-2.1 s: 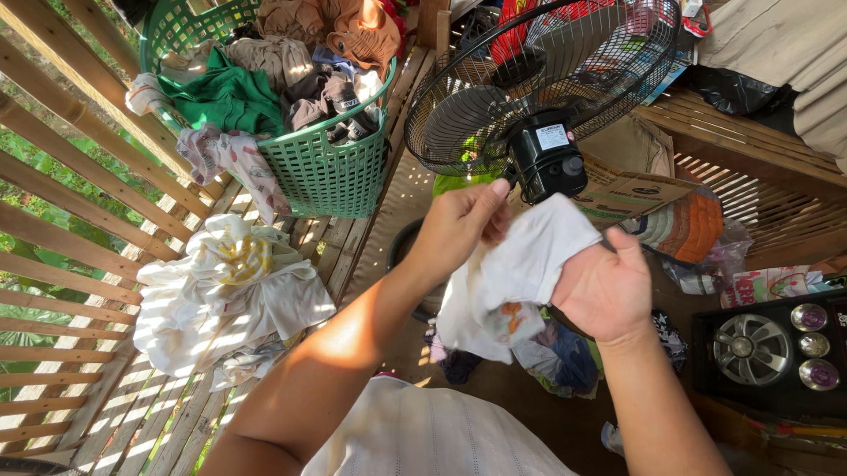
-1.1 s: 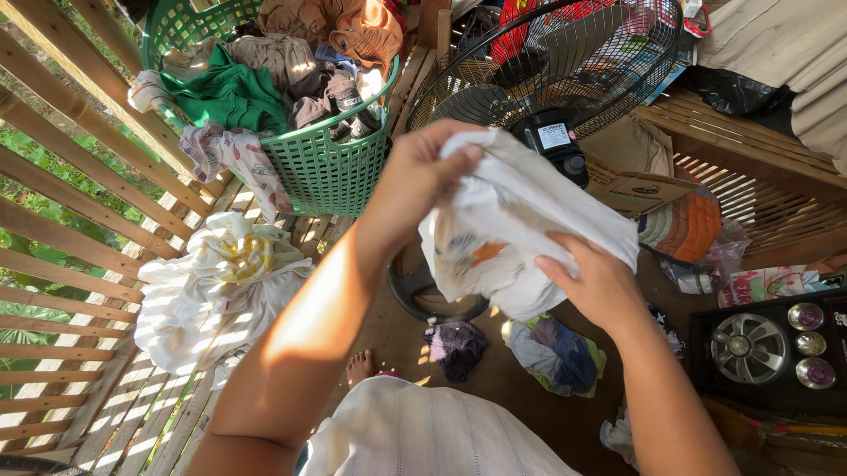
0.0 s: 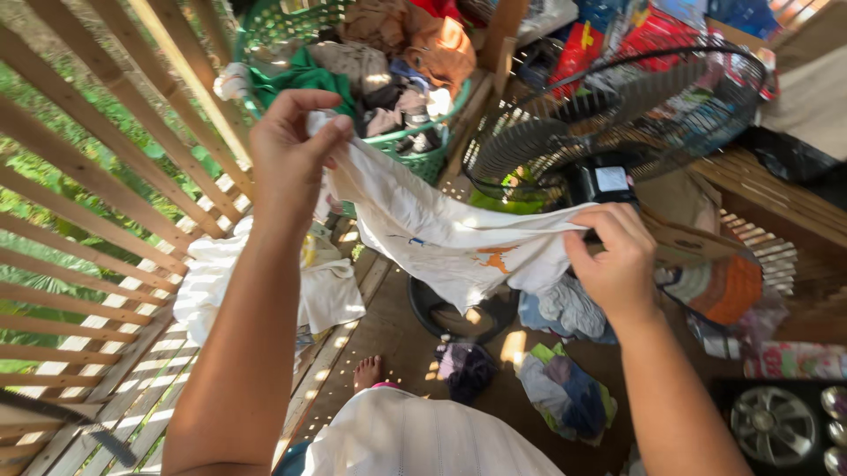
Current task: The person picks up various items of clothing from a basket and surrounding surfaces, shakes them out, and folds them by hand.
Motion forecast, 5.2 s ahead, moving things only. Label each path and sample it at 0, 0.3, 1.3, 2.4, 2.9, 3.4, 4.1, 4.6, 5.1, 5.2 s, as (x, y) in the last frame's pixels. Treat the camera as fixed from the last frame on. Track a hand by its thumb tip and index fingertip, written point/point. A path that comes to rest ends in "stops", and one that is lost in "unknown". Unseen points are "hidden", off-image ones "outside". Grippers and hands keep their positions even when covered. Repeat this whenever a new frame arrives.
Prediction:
white garment with orange print: (447, 238) (395, 220) (289, 267) (280, 290) stops
green shirt with blue print: (299, 82) (299, 82) (299, 82) (299, 82) (279, 86) (290, 75) (312, 22) (341, 14) (467, 34) (483, 53)
left hand: (347, 122)/(337, 105) (370, 168)/(356, 116) (252, 223)/(233, 207) (320, 85)/(293, 33) (313, 91)/(313, 85) (303, 32)/(297, 22) outside outside (368, 44)/(381, 53) (379, 38)/(400, 61)
right hand: (569, 229)/(576, 223) (431, 175)/(431, 161) (296, 151)/(285, 116) (320, 137)/(320, 91) (352, 140)/(357, 91) (348, 131)/(352, 79) (338, 86)/(371, 31) outside (614, 9)/outside (667, 19)/outside

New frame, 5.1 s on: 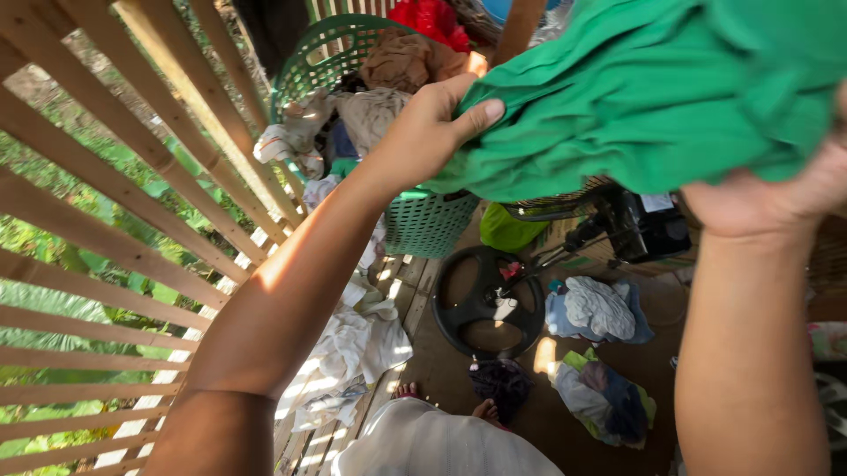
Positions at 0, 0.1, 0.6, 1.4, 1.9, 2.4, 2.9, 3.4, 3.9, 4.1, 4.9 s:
green shirt with blue print: (642, 106) (667, 129) (801, 283) (775, 440) (788, 465) (833, 421) outside outside outside outside outside
left hand: (501, 108)/(504, 111) (521, 104)/(530, 120) (608, 148)/(624, 164) (654, 275)/(663, 290) (757, 362)/(755, 377) (767, 282)/(766, 288) (701, 274)/(653, 259) (677, 338)/(635, 300) (679, 296)/(683, 308) (671, 248)/(693, 256) (735, 278)/(757, 307)
right hand: (843, 91)/(767, 26) outside/(815, 36) outside/(843, 247) (739, 421)/(747, 408) (675, 404)/(673, 379) (688, 385)/(677, 369) (821, 343)/(784, 323) outside/(843, 309) outside outside/(843, 373) (800, 408)/(783, 384)

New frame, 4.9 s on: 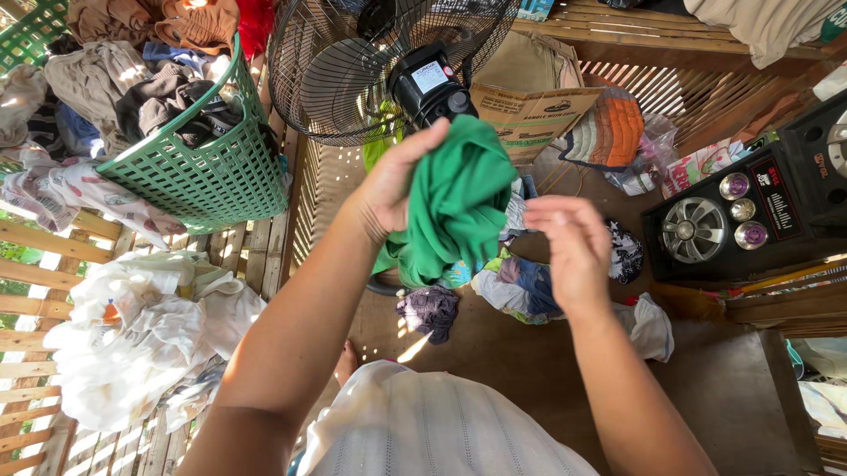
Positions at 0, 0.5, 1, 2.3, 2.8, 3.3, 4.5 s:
green shirt with blue print: (457, 201) (459, 214) (516, 209) (480, 276) (498, 264) (449, 272) (530, 224)
left hand: (437, 119)/(482, 139) (429, 138)/(456, 147) (376, 188)/(385, 187) (484, 215)/(495, 232) (464, 247)/(452, 257) (501, 203)/(501, 203) (468, 150)/(512, 190)
right hand: (554, 215)/(543, 200) (517, 215)/(515, 215) (708, 155)/(700, 157) (538, 195)/(530, 196) (569, 191)/(562, 187) (512, 243)/(491, 221) (621, 160)/(539, 143)

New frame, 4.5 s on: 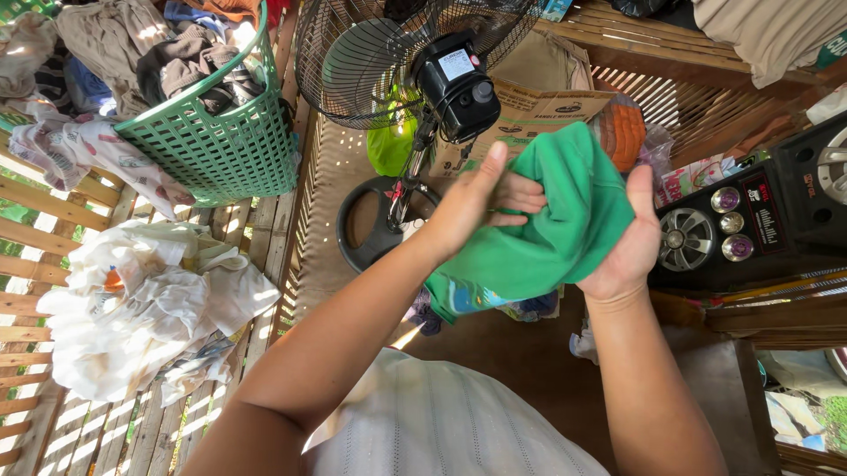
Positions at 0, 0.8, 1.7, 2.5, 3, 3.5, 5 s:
green shirt with blue print: (549, 225) (533, 236) (545, 244) (500, 226) (499, 240) (530, 253) (531, 287)
left hand: (496, 144)/(532, 189) (501, 187)/(479, 173) (560, 227)/(544, 203) (485, 92)/(482, 126) (493, 163)/(476, 179) (509, 172)/(548, 202) (493, 176)/(498, 180)
right hand: (647, 169)/(569, 144) (628, 215)/(579, 200) (595, 204)/(573, 176) (521, 266)/(538, 283) (630, 200)/(531, 184) (652, 226)/(547, 166) (531, 256)/(549, 244)

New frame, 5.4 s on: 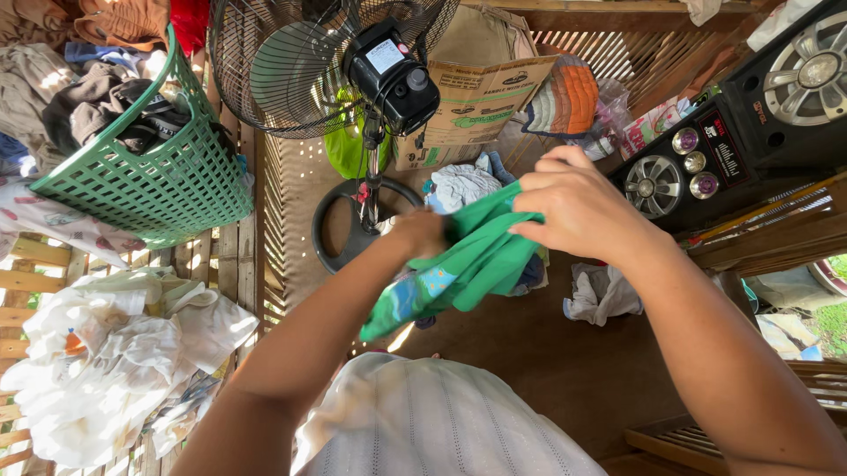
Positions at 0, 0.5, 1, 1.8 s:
green shirt with blue print: (466, 258) (442, 222) (475, 212) (532, 236)
left hand: (445, 242)/(446, 228) (368, 182)/(387, 180) (393, 181)/(411, 163) (594, 224)/(588, 215)
right hand: (516, 236)/(528, 221) (545, 213)/(557, 197) (550, 191)/(564, 191) (566, 239)/(586, 218)

